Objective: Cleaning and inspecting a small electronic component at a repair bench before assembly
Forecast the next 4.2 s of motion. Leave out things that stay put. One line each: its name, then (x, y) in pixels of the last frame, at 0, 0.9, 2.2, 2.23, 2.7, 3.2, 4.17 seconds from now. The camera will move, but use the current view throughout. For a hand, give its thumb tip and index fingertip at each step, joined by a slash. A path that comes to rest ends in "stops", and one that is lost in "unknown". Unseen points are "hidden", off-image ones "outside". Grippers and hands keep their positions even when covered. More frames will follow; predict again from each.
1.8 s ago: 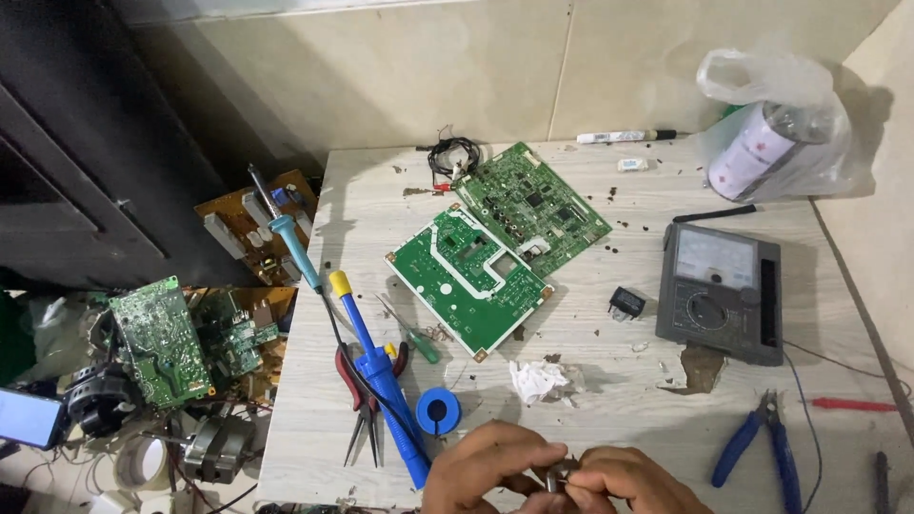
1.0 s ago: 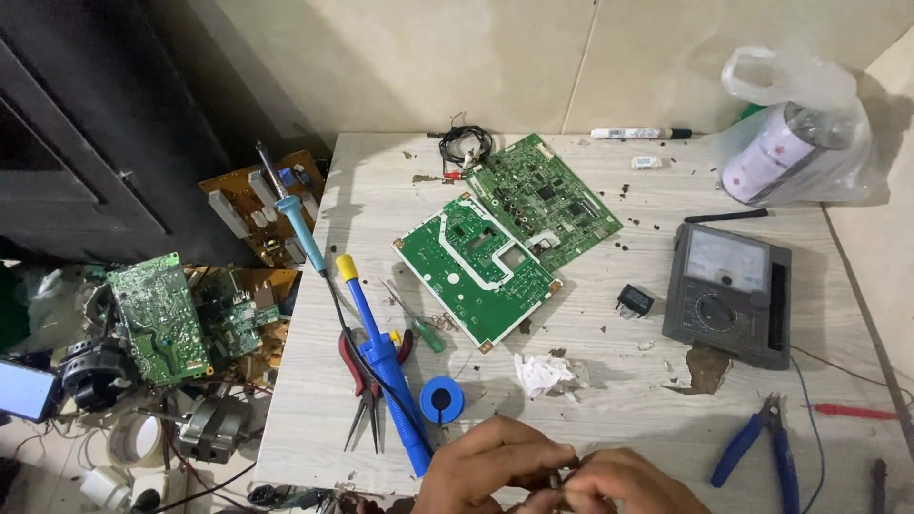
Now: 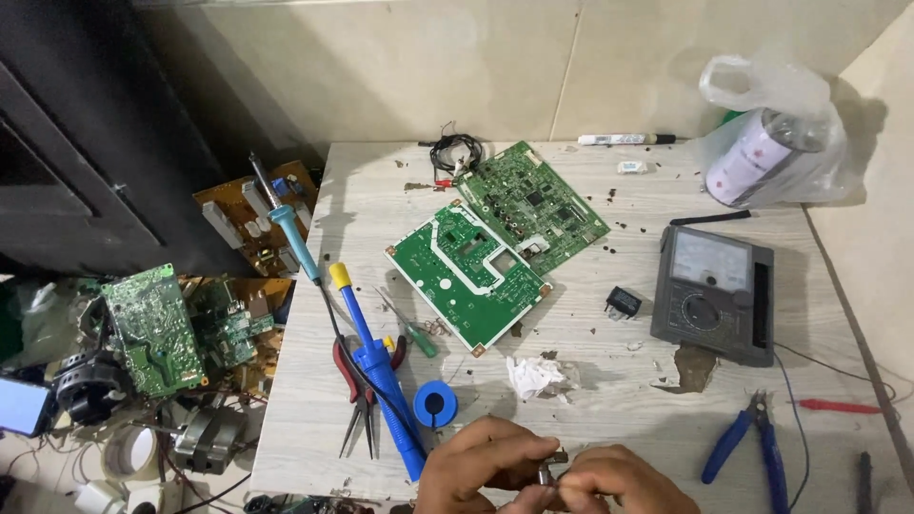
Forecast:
right hand: (566, 483)/(574, 507) (575, 487)/(568, 504) (571, 484)/(563, 489) (572, 491)/(565, 496) (572, 466)/(566, 484) (567, 467)/(565, 480) (561, 464)/(559, 470)

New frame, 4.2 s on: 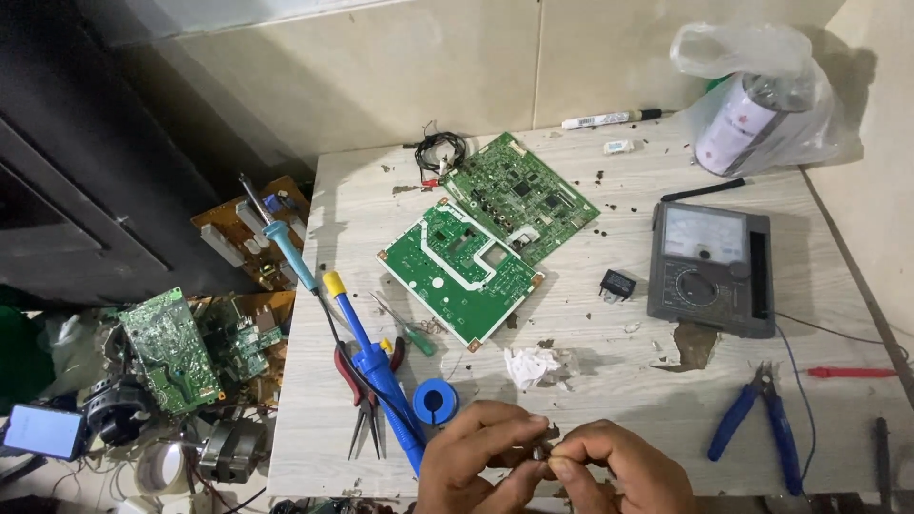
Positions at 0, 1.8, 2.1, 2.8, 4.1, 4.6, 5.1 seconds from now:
left hand: (543, 462)/(546, 424) (516, 478)/(542, 434) (525, 473)/(547, 431) (541, 472)/(547, 427) (543, 451)/(543, 417) (520, 437)/(550, 413) (525, 429)/(556, 423)

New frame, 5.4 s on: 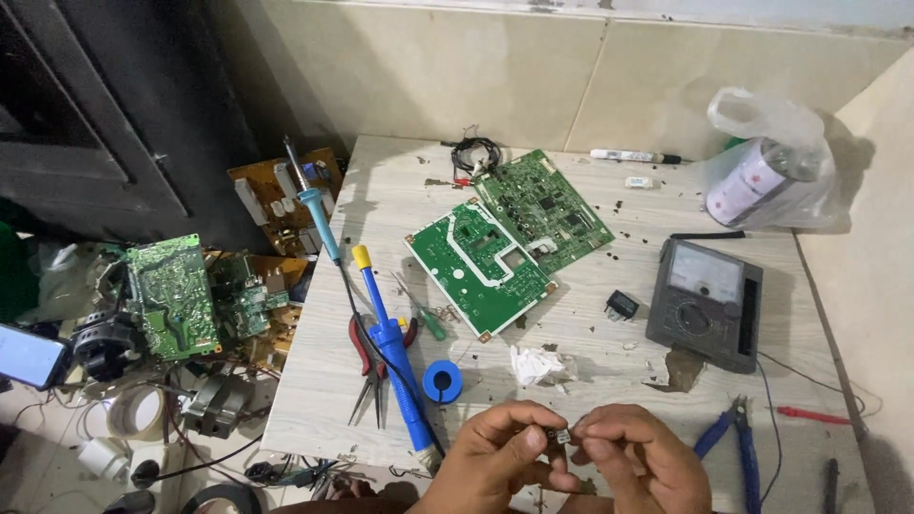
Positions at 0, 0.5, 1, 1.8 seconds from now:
small metal and black electronic component: (560, 438) (559, 434) (552, 443) (534, 442)
left hand: (542, 427)/(559, 424) (560, 446)/(565, 422) (560, 460)/(551, 423) (550, 452)/(544, 419)

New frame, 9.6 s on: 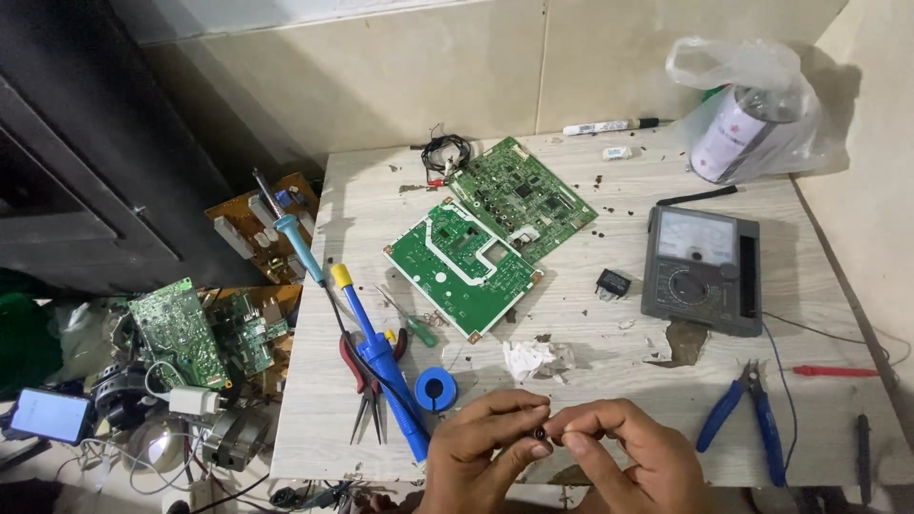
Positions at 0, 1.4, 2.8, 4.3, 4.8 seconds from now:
left hand: (546, 442)/(545, 413) (550, 454)/(549, 434) (550, 450)/(549, 426) (546, 444)/(528, 413) (545, 440)/(529, 413)

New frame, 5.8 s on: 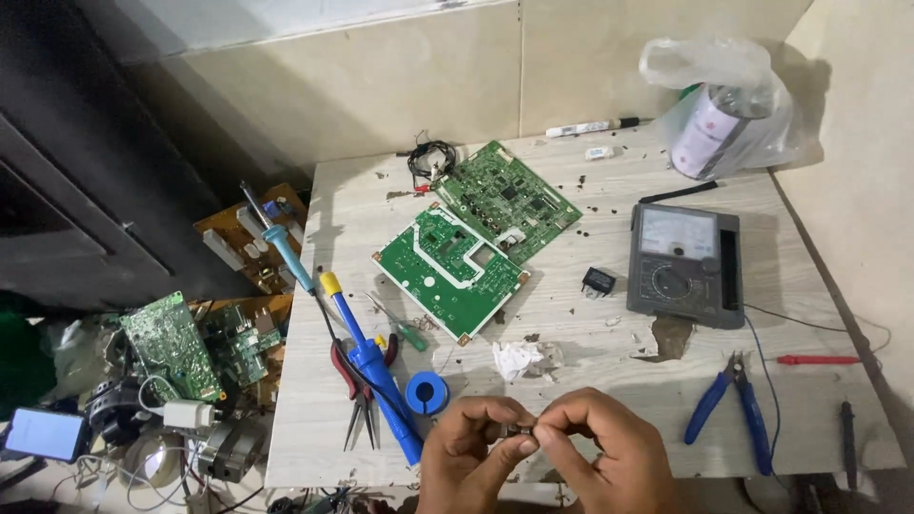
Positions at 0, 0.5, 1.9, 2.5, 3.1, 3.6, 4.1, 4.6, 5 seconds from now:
thin metal pin: hidden hidden (546, 410) (547, 410) hidden hidden hidden (539, 423) (534, 428)
left hand: (532, 437)/(510, 416) (529, 437)/(503, 414) (524, 432)/(507, 415) (531, 443)/(513, 419) (540, 448)/(528, 415) (493, 442)/(507, 412) (525, 444)/(528, 416) (536, 447)/(522, 417) (535, 447)/(517, 416)
right hand: (543, 427)/(543, 431) (539, 428)/(538, 438) (561, 407)/(557, 418) (559, 412)/(557, 418) (555, 431)/(555, 431) unknown

